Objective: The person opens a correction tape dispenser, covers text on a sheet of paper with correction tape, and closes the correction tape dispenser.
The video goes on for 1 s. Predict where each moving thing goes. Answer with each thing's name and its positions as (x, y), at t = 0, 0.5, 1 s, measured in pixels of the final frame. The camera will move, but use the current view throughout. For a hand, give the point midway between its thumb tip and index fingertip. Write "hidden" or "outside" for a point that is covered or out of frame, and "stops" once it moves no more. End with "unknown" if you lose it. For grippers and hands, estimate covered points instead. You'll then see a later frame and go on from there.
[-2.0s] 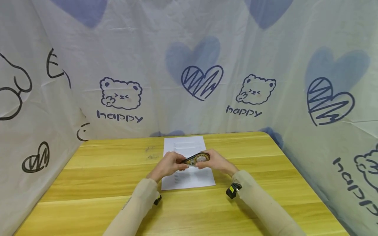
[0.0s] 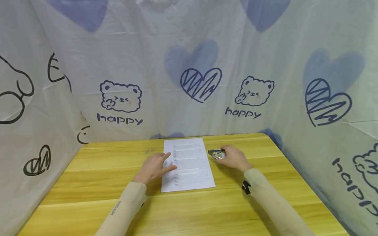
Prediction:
black and gold correction tape dispenser: (217, 154) (228, 156) (234, 156)
left hand: (173, 158) (167, 157) (164, 158)
right hand: (216, 153) (227, 157) (233, 158)

